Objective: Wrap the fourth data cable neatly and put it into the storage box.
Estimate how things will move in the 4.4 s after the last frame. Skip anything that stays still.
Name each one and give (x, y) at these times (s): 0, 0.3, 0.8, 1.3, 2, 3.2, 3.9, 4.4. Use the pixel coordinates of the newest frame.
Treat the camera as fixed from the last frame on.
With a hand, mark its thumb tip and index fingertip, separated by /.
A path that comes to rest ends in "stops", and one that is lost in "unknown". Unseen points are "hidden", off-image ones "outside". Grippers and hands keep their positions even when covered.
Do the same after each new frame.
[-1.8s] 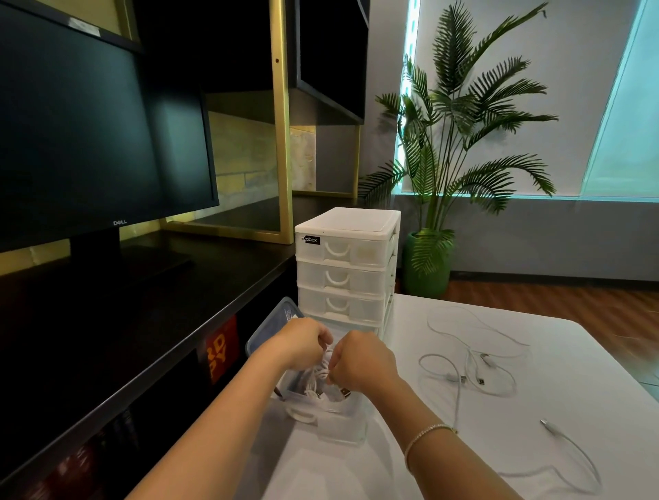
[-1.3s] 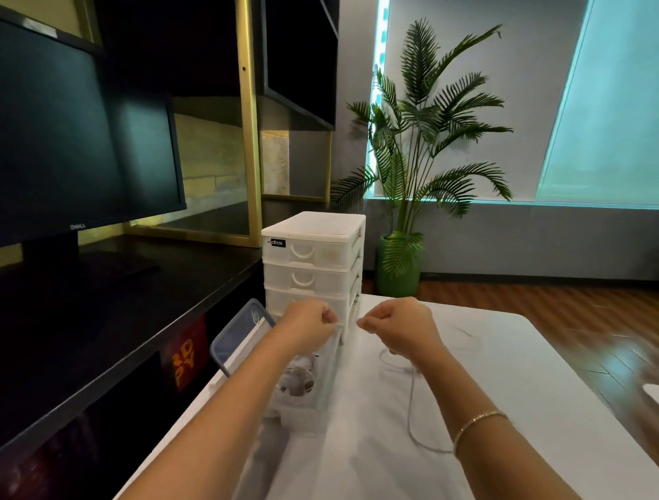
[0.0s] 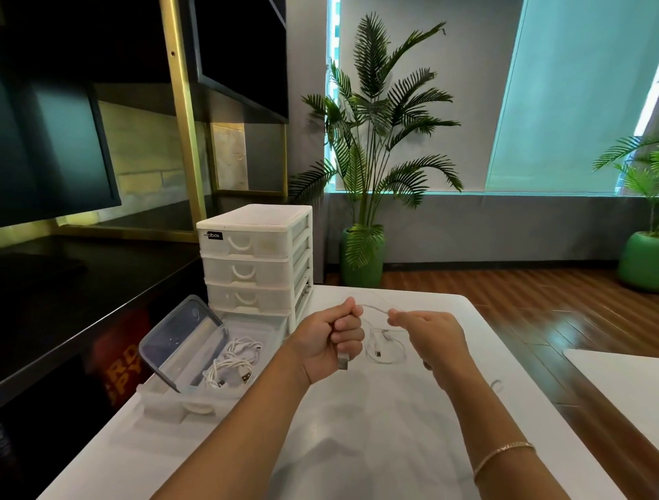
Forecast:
white USB data cable: (375, 310) (374, 328) (366, 346) (385, 341) (386, 335) (352, 311) (377, 331) (388, 340)
left hand: (353, 299)/(360, 313) (363, 315)/(376, 306) (364, 325)/(374, 320) (385, 334)/(400, 357) (369, 321)/(378, 339) (333, 293)/(355, 284) (368, 314)/(385, 327) (378, 332)/(395, 355)
right hand: (391, 306)/(391, 322) (385, 327)/(391, 360) (366, 357)/(372, 370) (382, 337)/(385, 339) (399, 310)/(400, 303) (359, 317)/(356, 315) (366, 326)/(364, 328) (392, 308)/(384, 298)

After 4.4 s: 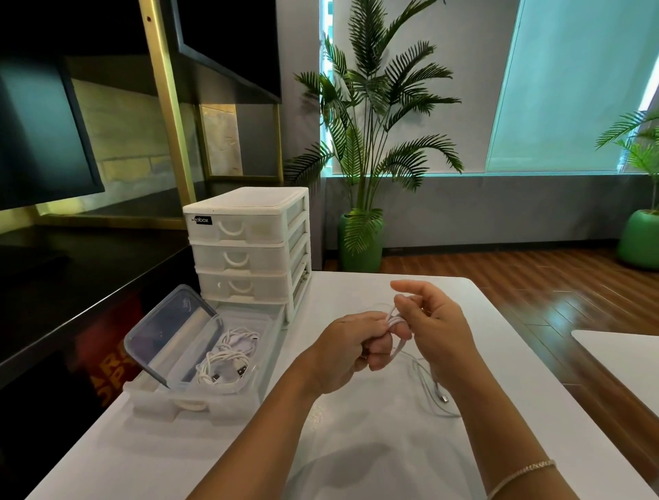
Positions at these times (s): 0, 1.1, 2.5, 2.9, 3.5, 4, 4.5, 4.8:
white USB data cable: (395, 328) (385, 327) (385, 327) (391, 336) (392, 339) (381, 338) (369, 340) (365, 339)
left hand: (383, 319)/(402, 343) (377, 302)/(379, 307) (399, 327)/(396, 326) (403, 318)/(404, 294) (395, 316)/(396, 302) (377, 312)/(384, 315) (366, 315)/(376, 318) (365, 313)/(376, 319)
right hand: (398, 293)/(389, 283) (407, 285)/(402, 294) (423, 286)/(410, 303) (420, 293)/(409, 306) (394, 304)/(405, 299) (380, 327)/(393, 290) (379, 322)/(376, 314) (367, 320)/(375, 316)

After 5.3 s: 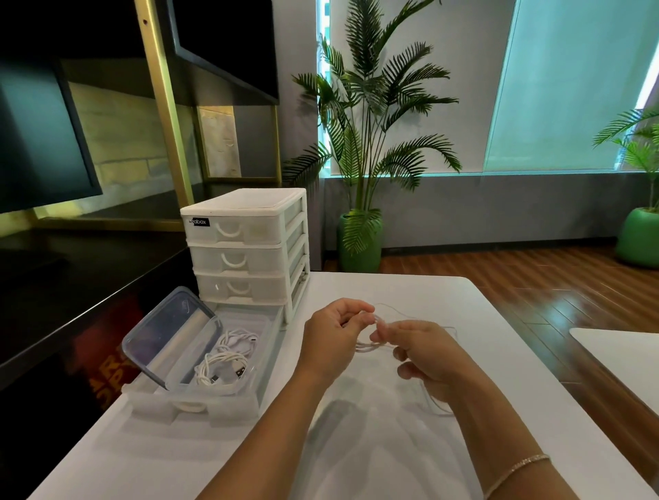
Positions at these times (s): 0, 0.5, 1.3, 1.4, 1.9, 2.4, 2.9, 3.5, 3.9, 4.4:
white USB data cable: (368, 333) (364, 328) (366, 326) (371, 327) (376, 324) (373, 323) (363, 323) (375, 316) stops
left hand: (370, 308)/(377, 307) (366, 305)/(372, 302) (357, 304)/(359, 298) (360, 305)/(362, 299) (364, 298)/(370, 296) (358, 296)/(365, 291) (350, 298)/(355, 294) (364, 298)/(366, 300) stops
right hand: (375, 322)/(366, 341) (382, 315)/(373, 340) (366, 318)/(369, 308) (359, 328)/(375, 306) (376, 319)/(380, 303) (366, 346)/(366, 318) (373, 346)/(367, 342) (386, 323)/(383, 314) (381, 323)/(379, 313) (381, 320)/(394, 308)

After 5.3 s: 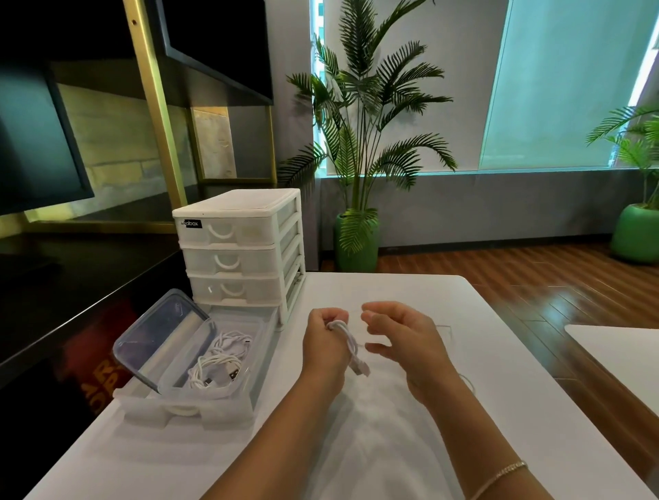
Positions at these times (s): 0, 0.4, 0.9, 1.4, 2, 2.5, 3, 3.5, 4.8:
white USB data cable: (347, 341) (346, 337) (367, 328) (368, 321) (365, 325) (369, 321) (375, 319) (368, 318) (377, 313)
left hand: (333, 312)/(343, 307) (340, 312)/(339, 306) (379, 332)/(376, 315) (377, 326)/(370, 320) (380, 325)/(377, 323) (376, 328)/(380, 323) (367, 308)/(374, 313) (354, 299)/(362, 305) (372, 318)/(372, 309)
right hand: (363, 309)/(360, 303) (353, 341)/(345, 333) (384, 324)/(372, 322) (387, 317)/(380, 313) (376, 324)/(371, 314) (382, 314)/(380, 302) (372, 310)/(372, 297) (365, 328)/(371, 305) (382, 321)/(377, 305)

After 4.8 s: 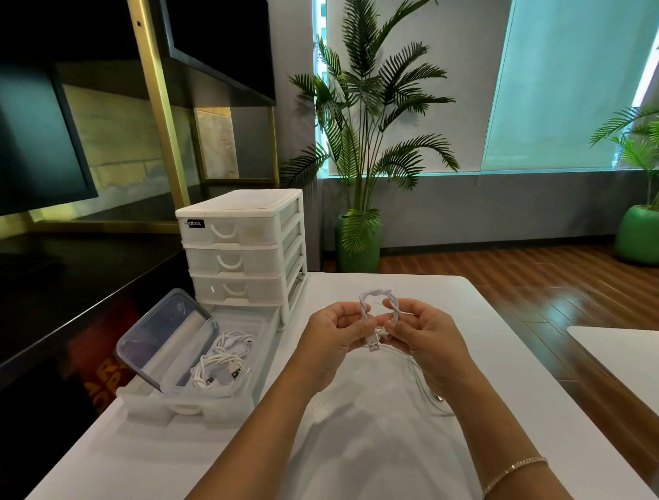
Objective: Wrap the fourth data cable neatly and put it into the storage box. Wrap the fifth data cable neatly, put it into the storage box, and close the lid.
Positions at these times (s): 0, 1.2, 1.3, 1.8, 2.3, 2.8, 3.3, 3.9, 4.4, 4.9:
white USB data cable: (379, 313) (223, 313) (222, 315) (228, 340) stops
thin white USB data cable: (419, 377) (419, 377) (419, 377) (419, 377) (419, 377) (428, 351) (403, 348) (396, 352) (371, 347) (394, 374)
left hand: (374, 318)/(374, 309) (211, 285)/(207, 282) (210, 286)/(206, 284) (225, 288)/(221, 287) (322, 285)/(320, 284) (376, 311)/(374, 306) (382, 328)/(396, 331) (363, 307)/(386, 331) (346, 300)/(356, 285) (361, 321)/(362, 290)
right hand: (384, 321)/(379, 305) (247, 314)/(239, 319) (244, 313)/(242, 315) (241, 317)/(246, 315) (389, 319)/(390, 312) (431, 321)/(438, 338) (378, 323)/(383, 326) (386, 303)/(398, 323) (362, 330)/(356, 332) (368, 338)/(365, 336)

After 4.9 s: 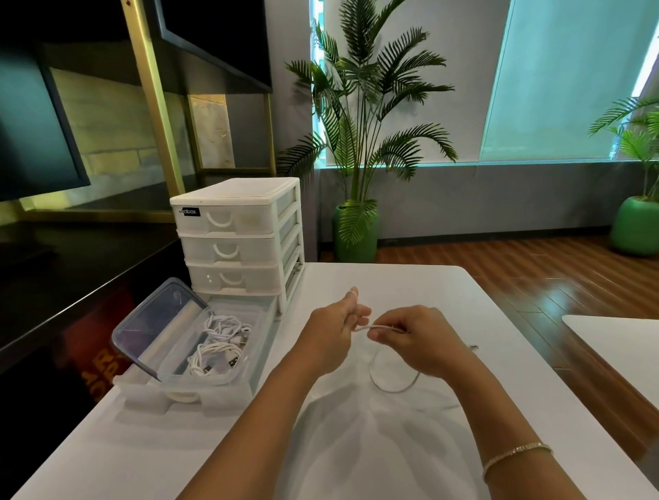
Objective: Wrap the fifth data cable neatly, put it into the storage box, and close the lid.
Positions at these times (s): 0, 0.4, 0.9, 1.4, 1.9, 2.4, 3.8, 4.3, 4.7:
thin white USB data cable: (391, 361) (412, 356) (408, 350) (400, 344) (376, 334) (361, 340) (371, 291) (361, 294) (347, 298)
left hand: (359, 310)/(360, 279) (366, 310)/(383, 339) (368, 303)/(391, 325) (367, 303)/(382, 326) (339, 279)/(364, 277) (324, 278)/(334, 273) (301, 275)/(316, 290) (258, 275)/(279, 285) (223, 282)/(245, 281)
right hand: (365, 326)/(362, 325) (382, 304)/(392, 307) (393, 285)/(402, 299) (394, 285)/(399, 296) (375, 309)/(370, 325) (348, 345)/(367, 367) (394, 306)/(388, 311) (423, 296)/(409, 281) (433, 306)/(430, 309)

